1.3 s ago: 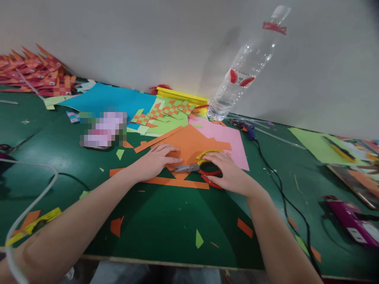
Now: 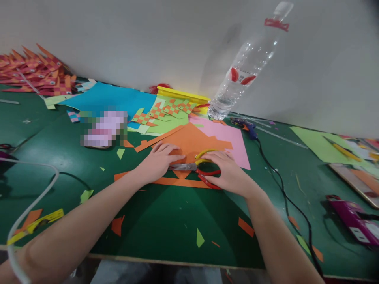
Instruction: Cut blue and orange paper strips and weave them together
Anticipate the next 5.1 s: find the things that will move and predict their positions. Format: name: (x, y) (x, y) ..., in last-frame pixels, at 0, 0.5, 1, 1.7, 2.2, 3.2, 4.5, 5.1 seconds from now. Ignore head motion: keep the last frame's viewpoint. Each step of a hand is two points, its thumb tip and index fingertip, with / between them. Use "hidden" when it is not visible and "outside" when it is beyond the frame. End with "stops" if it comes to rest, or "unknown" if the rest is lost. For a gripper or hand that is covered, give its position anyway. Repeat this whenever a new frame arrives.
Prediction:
left hand: (166, 160)/(183, 159) (169, 159)/(177, 156) (175, 159)/(181, 156) (172, 160)/(181, 161) (171, 159)/(181, 160) (172, 160)/(182, 160) (170, 158)/(172, 163) (173, 161)/(183, 159)
right hand: (204, 176)/(199, 163) (208, 174)/(204, 162) (210, 173)/(207, 161) (207, 173)/(204, 160) (209, 169)/(202, 159) (201, 174)/(195, 162) (201, 173)/(196, 162) (209, 172)/(205, 162)

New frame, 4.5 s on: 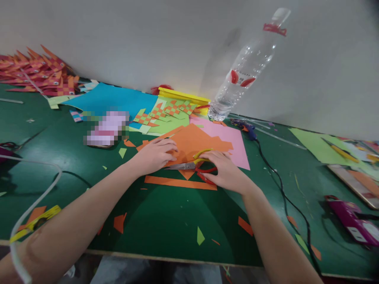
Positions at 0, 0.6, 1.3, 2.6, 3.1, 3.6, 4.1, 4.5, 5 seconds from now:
red and yellow scissors: (197, 166) (204, 165) (201, 163) (195, 165) (193, 166) (191, 167) (188, 168) stops
left hand: (171, 157)/(173, 163) (174, 161)/(183, 159) stops
right hand: (202, 173)/(197, 162) (209, 171)/(206, 162) (207, 168)/(202, 158) (200, 172)/(195, 160) (199, 173)/(194, 161) (197, 174)/(193, 163) (195, 175)/(190, 163) stops

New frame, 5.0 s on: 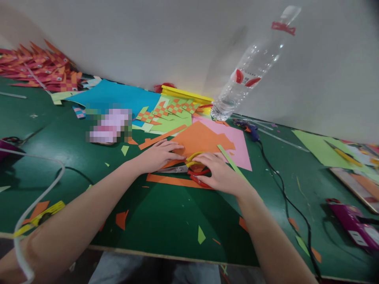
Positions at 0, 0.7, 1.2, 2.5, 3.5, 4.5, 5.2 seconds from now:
red and yellow scissors: (189, 168) (188, 168) (188, 169) (187, 173) (191, 175) (196, 175) (196, 175)
right hand: (195, 175)/(191, 165) (194, 177)/(189, 164) (193, 177)/(188, 164) (193, 180)/(187, 167) (198, 184)/(195, 171) (202, 184)/(198, 172) (202, 185)/(198, 173)

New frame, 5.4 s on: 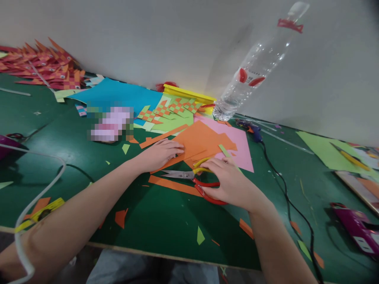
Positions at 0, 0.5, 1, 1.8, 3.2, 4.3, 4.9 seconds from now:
red and yellow scissors: (196, 175) (196, 176) (199, 174) (195, 176) (183, 176) (227, 145) (232, 143)
left hand: (175, 155)/(184, 154) (175, 155)/(183, 154) (175, 154)/(184, 153) (175, 155)/(183, 154) (178, 158)/(185, 153) (175, 159)/(176, 151) (167, 155)/(174, 155)
right hand: (201, 185)/(198, 172) (202, 186)/(199, 174) (204, 183)/(203, 173) (200, 186)/(197, 173) (191, 187)/(187, 173) (221, 154)/(225, 143) (207, 163)/(200, 155)

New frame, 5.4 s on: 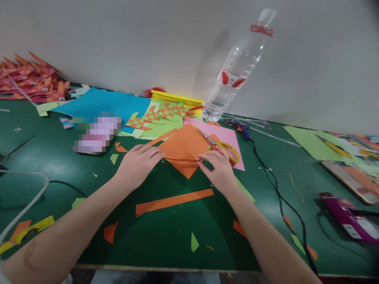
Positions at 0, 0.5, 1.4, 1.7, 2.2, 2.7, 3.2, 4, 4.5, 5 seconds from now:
orange paper sheet: (187, 149) (187, 149) (187, 149) (187, 149) (187, 149) (186, 150) (185, 146) (184, 143) stops
orange paper strip: (169, 159) (144, 146) (148, 146) (147, 146) (144, 146) (161, 165) (155, 176) stops
orange paper strip: hidden hidden hidden (114, 168) (116, 168) (121, 169) (121, 170) (147, 170) stops
narrow orange paper strip: (158, 140) (158, 140) (158, 140) (158, 140) (161, 139) hidden hidden (144, 173) stops
left hand: (156, 156)/(163, 155) (135, 142)/(144, 134) (154, 152)/(146, 161) (155, 154)/(147, 163) (159, 154)/(159, 147) (165, 157)/(166, 151) (169, 164)/(175, 162) (136, 138)/(138, 138) (139, 141)/(140, 140) (136, 138)/(136, 129)
right hand: (201, 160)/(197, 159) (217, 158)/(211, 156) (218, 156)/(215, 156) (218, 155)/(214, 156) (205, 156)/(202, 157) (180, 136)/(178, 131) (173, 143)/(169, 137) (171, 153)/(169, 145) stops

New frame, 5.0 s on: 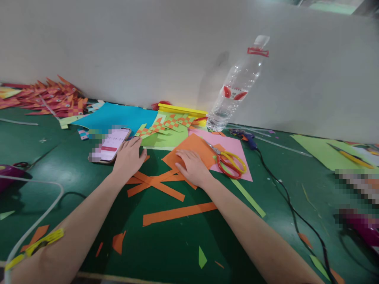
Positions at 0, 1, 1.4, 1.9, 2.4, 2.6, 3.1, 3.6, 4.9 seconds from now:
left hand: (144, 149)/(144, 140) (146, 152)/(148, 148) (145, 150)/(147, 144) (139, 148)/(141, 146) (140, 149)/(143, 149) (141, 150)/(144, 148) (138, 150)/(140, 144) (138, 149)/(140, 143) (139, 149)/(140, 147)
right hand: (177, 163)/(174, 155) (152, 149)/(148, 148) (150, 146)/(146, 144) (155, 149)/(151, 150) (157, 148)/(152, 149) (158, 148)/(152, 150) (155, 149)/(149, 149) (151, 152)/(146, 149) (146, 155)/(147, 149)

